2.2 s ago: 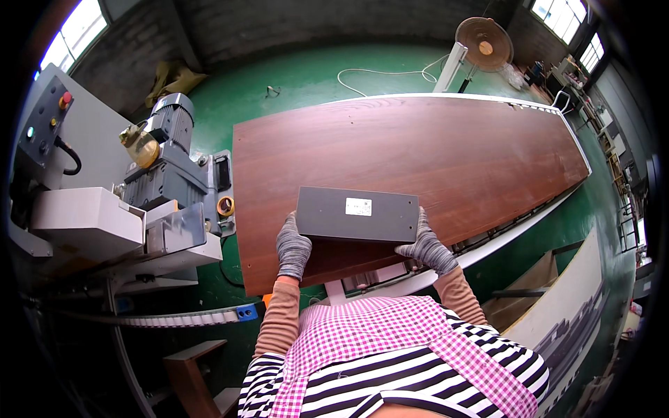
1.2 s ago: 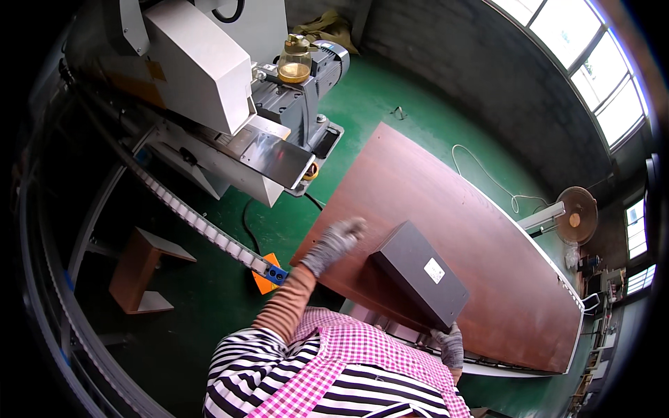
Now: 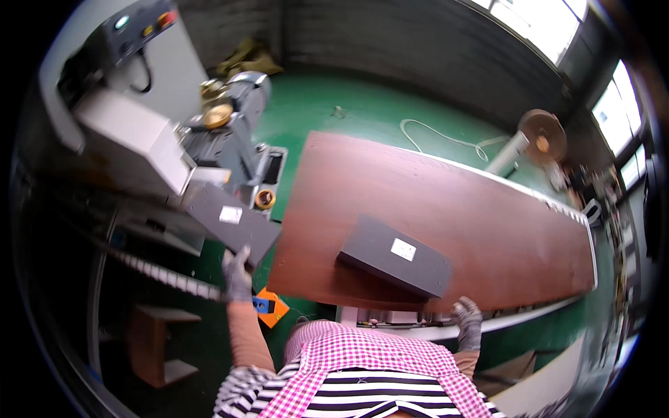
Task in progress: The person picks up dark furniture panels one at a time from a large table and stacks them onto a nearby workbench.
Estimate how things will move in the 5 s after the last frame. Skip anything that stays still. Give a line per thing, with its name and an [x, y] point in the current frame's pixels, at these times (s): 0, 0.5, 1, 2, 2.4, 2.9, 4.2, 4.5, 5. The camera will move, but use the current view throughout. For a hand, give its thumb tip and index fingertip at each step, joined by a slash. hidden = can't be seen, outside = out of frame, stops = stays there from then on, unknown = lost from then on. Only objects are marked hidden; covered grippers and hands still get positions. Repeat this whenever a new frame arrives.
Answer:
stack of dark grey panels: [395, 258] [395, 258] [395, 258] [396, 263] [398, 258] [406, 249] stops
dark grey panel with white label: [232, 220] [404, 296] [408, 279] [400, 250] [403, 248] stops
dark grey panel: hidden hidden hidden hidden hidden hidden [375, 241] [405, 273] [390, 245]
left hand: [245, 246]/[239, 236] [359, 290]/[372, 279] [350, 265]/[346, 241] [355, 239]/[350, 226] [357, 238]/[351, 224] [197, 221]/[190, 224] [295, 256]/[306, 243] [343, 258]/[355, 252] [388, 276]/[386, 251]
right hand: [456, 305]/[461, 298] [484, 281]/[467, 271] [457, 293]/[458, 282] [450, 262]/[450, 259] [453, 267]/[453, 260] [477, 285]/[476, 283] [496, 256]/[457, 242] [456, 288]/[458, 267] [430, 300]/[436, 285]

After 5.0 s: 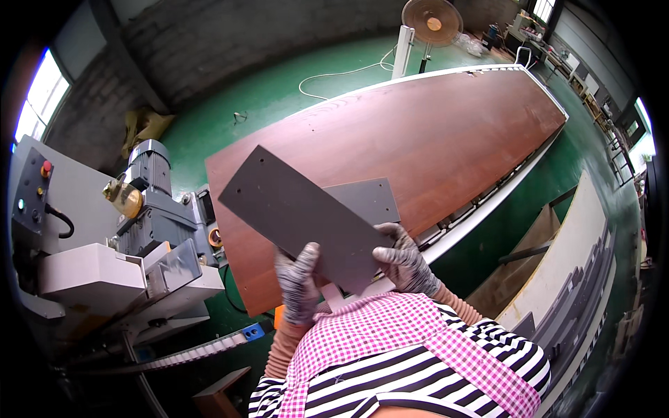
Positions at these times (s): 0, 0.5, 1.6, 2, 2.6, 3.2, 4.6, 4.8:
stack of dark grey panels: [361, 201] [361, 201] [347, 213] [336, 215] stops
dark grey panel: [305, 219] [340, 270] [341, 204] [334, 209] [334, 209] [334, 209] hidden hidden
dark grey panel with white label: hidden hidden hidden [148, 286] [168, 279] [178, 279] [338, 210] [338, 208]
left hand: [313, 251]/[304, 227] [310, 284]/[324, 255] [296, 216]/[274, 210] [201, 265]/[193, 265] [191, 277]/[194, 281] [229, 312]/[223, 299] [272, 227]/[260, 213] [276, 231]/[273, 211]
right hand: [383, 243]/[382, 224] [393, 226]/[381, 223] [392, 194]/[396, 184] [417, 189]/[416, 186] [432, 193]/[434, 186] [444, 184]/[441, 174] [390, 182]/[390, 171] [389, 179]/[384, 171]

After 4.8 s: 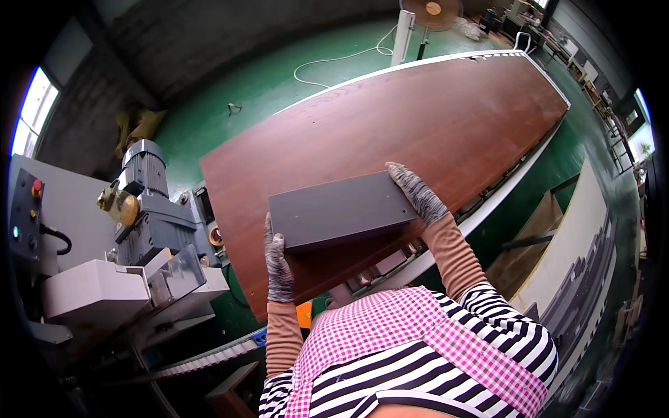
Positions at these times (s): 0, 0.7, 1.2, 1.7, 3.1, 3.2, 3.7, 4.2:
dark grey panel: hidden hidden hidden hidden [243, 217] [290, 210] [338, 205] hidden
left hand: [279, 237]/[273, 214] [292, 225]/[281, 209] [275, 233]/[270, 214] [163, 307]/[168, 318] [229, 301]/[217, 296] [244, 288]/[237, 280] [291, 239]/[280, 220] [260, 214]/[279, 213]
right hand: [394, 173]/[387, 164] [404, 167]/[388, 172] [416, 166]/[396, 171] [411, 190]/[410, 176] [463, 157]/[426, 153] [445, 158]/[395, 158] [392, 182]/[398, 171] [399, 190]/[381, 196]

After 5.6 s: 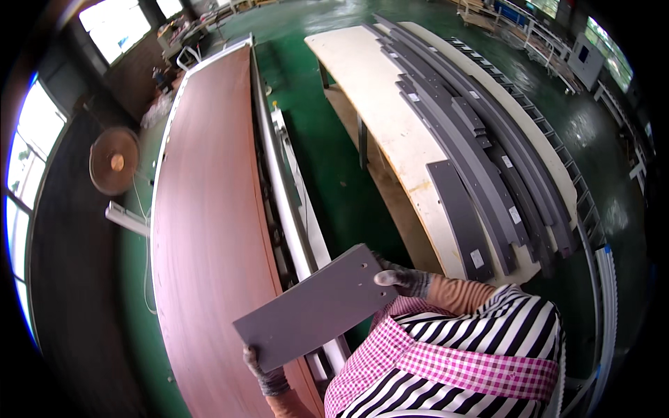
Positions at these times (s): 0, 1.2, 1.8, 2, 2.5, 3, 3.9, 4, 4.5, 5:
stack of dark grey panels: [316, 308] [388, 92] [371, 63] [376, 59] hidden hidden hidden hidden hidden hidden
left hand: [246, 348]/[254, 328] [368, 88]/[371, 97] [349, 60]/[356, 66] [347, 52]/[351, 59] [430, 162]/[434, 164] [456, 287]/[457, 286] [402, 409]/[396, 409] [397, 408]/[391, 408] outside outside
right hand: [379, 282]/[357, 258] [400, 126]/[408, 133] [377, 82]/[390, 92] [381, 68]/[387, 78] [425, 186]/[429, 186] outside [294, 415]/outside [294, 417]/outside outside outside

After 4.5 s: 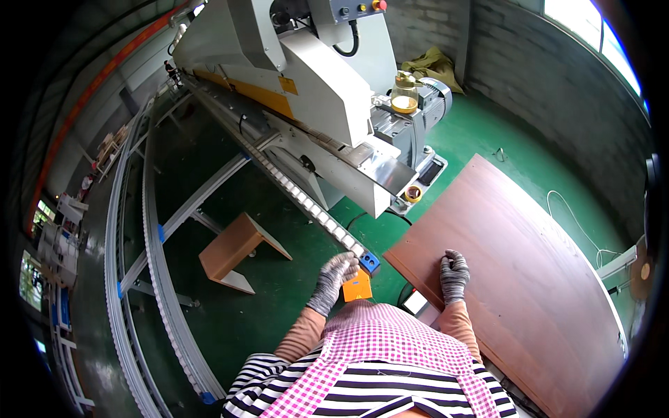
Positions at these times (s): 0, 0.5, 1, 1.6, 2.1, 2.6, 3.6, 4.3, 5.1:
short dark grey panel with white label: hidden hidden hidden hidden hidden [349, 154] [467, 271] [479, 296] [483, 300]
left hand: [346, 261]/[351, 256] [340, 258]/[344, 250] [333, 231]/[334, 223] [315, 178]/[313, 175] [309, 151]/[312, 157] [342, 153]/[342, 159] [436, 277]/[439, 277] [440, 281]/[459, 263] [487, 335]/[510, 320]
right hand: [446, 259]/[448, 252] [441, 260]/[443, 254] [443, 263]/[444, 258] [447, 268]/[449, 261] [449, 267]/[452, 263] [449, 263]/[452, 259] [484, 295]/[507, 288] [477, 283]/[495, 276] [483, 287]/[500, 281]

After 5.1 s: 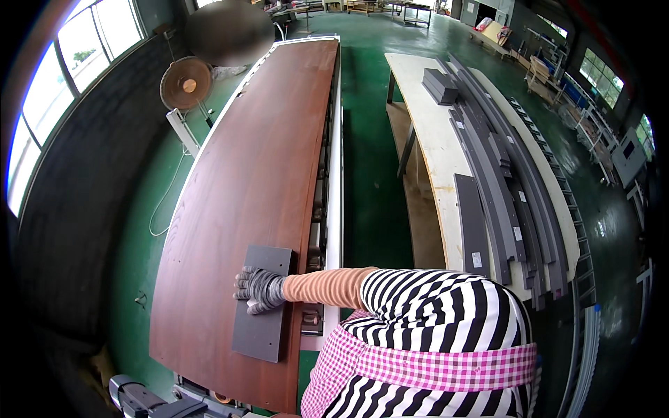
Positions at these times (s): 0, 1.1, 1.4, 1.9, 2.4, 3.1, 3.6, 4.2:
short dark grey panel with white label: [262, 303] [262, 303] [262, 303] [262, 303] [262, 303] [262, 303] [264, 275] [259, 276]
long dark grey panel with white label: hidden hidden hidden hidden outside outside outside [250, 366]
left hand: [284, 356]/[255, 358] outside outside outside outside outside [235, 407]/[234, 407] [273, 348]/[271, 347]
right hand: [252, 311]/[237, 295] [255, 295]/[239, 282] unknown

